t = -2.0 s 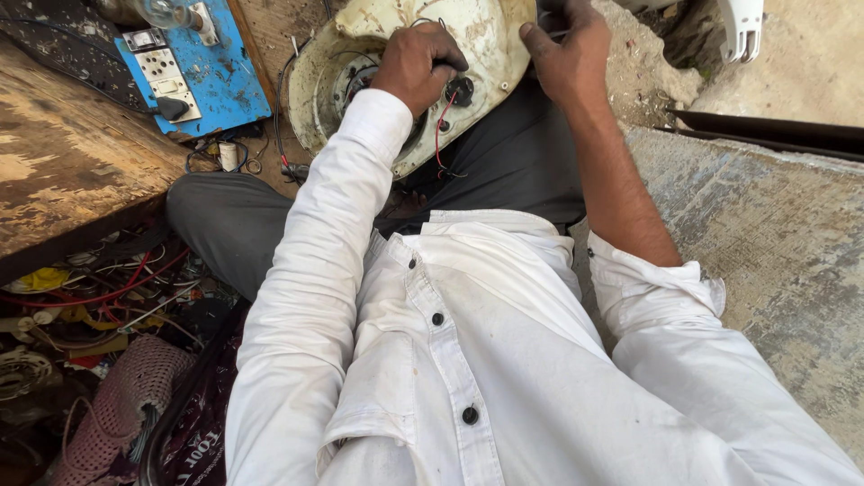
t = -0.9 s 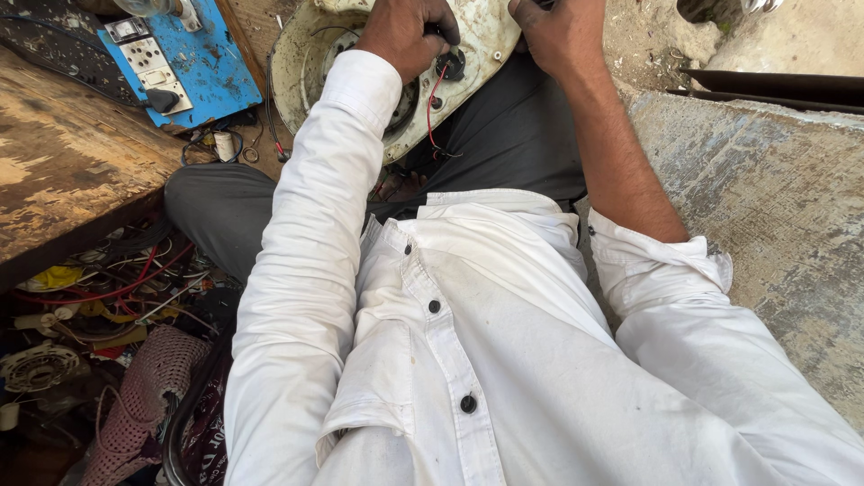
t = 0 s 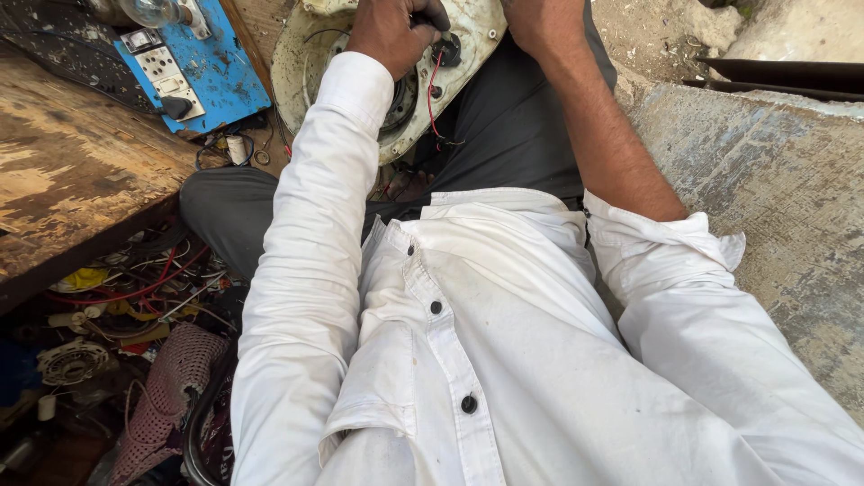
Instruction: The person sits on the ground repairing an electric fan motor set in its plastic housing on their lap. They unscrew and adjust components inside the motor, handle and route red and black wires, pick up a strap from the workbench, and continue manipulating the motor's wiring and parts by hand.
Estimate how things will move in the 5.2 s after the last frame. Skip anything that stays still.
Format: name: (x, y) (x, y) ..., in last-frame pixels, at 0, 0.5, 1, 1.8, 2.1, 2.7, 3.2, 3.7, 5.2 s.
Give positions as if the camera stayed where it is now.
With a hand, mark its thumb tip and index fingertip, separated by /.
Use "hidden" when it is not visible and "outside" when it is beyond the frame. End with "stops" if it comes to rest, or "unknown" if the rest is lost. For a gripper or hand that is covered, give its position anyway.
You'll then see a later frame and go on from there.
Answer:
cream plastic motor housing with wiring: (391, 47) (390, 50) (388, 53) (341, 107) (340, 108) (337, 109) (335, 101) (332, 93) (369, 78)
left hand: (434, 33)/(439, 22) (434, 32)/(434, 22) (436, 32)/(431, 21) (353, 101)/(356, 95) (353, 100)/(356, 94) (354, 101)/(350, 97) (352, 104)/(349, 100) (356, 109)/(358, 104) (394, 94)/(393, 81)

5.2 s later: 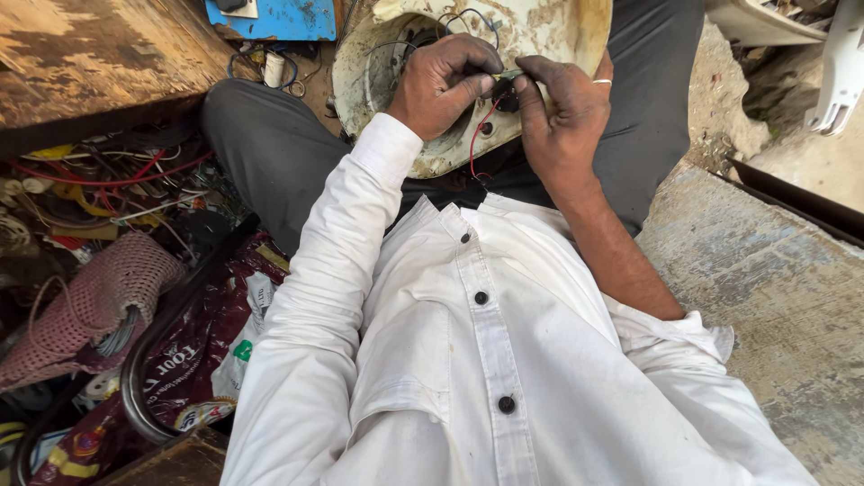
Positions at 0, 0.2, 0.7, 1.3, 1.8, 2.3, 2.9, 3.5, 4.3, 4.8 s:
cream plastic motor housing with wiring: (473, 61) (475, 55) (483, 50) (493, 40) (484, 33) (475, 31) (451, 42) (443, 49) (445, 46) (524, 23)
left hand: (485, 85)/(492, 73) (492, 82)/(496, 74) (509, 78)/(506, 67) (515, 81)/(520, 63) (510, 89)/(522, 63) (509, 91)/(514, 78) (480, 87)/(485, 69) (469, 92)/(473, 77) (475, 101)/(479, 82) (357, 75)/(326, 41)
right hand: (517, 82)/(523, 69) (520, 86)/(523, 73) (530, 91)/(534, 79) (534, 90)/(538, 76) (536, 84)/(541, 72) (536, 86)/(541, 70) (540, 69)/(540, 48) (525, 74)/(525, 55) (523, 78)/(527, 56) (615, 58)/(625, 39)

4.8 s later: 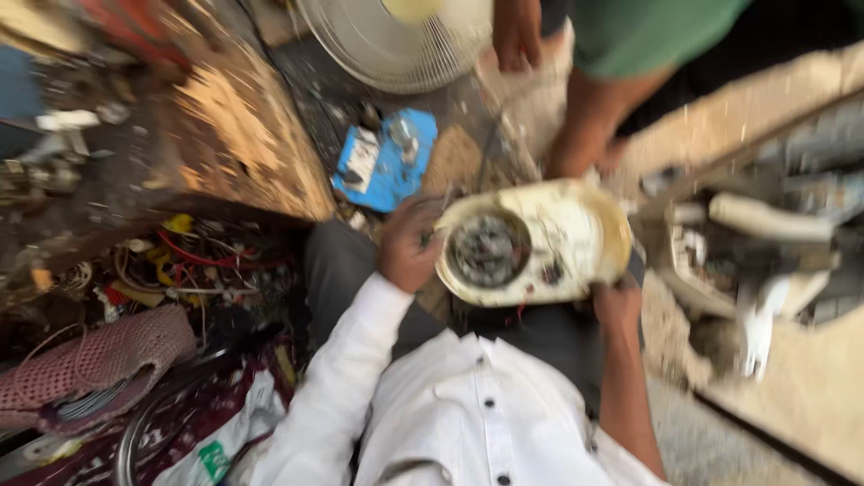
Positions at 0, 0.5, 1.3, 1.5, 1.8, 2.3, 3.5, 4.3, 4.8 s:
cream plastic motor housing with wiring: (533, 243) (551, 252) (523, 245) (523, 245) (523, 245) (523, 245) (523, 245) (523, 245) (539, 241)
white Crompton fan with wire grille: (402, 20) (402, 20) outside outside outside outside outside stops
left hand: (438, 235)/(430, 213) (288, 186)/(267, 198) (261, 208)/(223, 200) (267, 213)/(230, 206) (271, 214)/(236, 208) (258, 212)/(222, 205) (271, 203)/(239, 196) (275, 174)/(240, 162) (273, 176)/(241, 178)
right hand: (594, 279)/(600, 270) (619, 263)/(644, 258) unknown

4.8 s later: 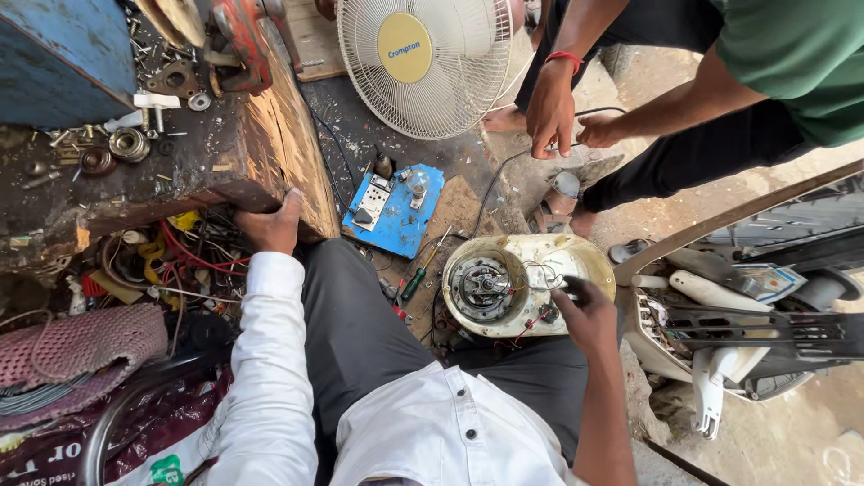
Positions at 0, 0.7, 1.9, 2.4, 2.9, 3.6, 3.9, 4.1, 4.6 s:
left hand: (293, 189)/(260, 187) (467, 317)/(469, 300) (510, 302)/(515, 293) (500, 299)/(505, 291) (512, 293)/(507, 288) (546, 274)/(547, 257) (546, 261)/(544, 258) (555, 270)/(549, 258) (527, 297)/(526, 293)
right hand: (554, 290)/(566, 276) (589, 318)/(594, 308) (576, 308)/(577, 294) (558, 277)/(558, 266) (554, 270)/(556, 263) (555, 277)/(559, 267) (543, 279)/(547, 269) (555, 272)/(560, 268) (600, 293)/(615, 289)

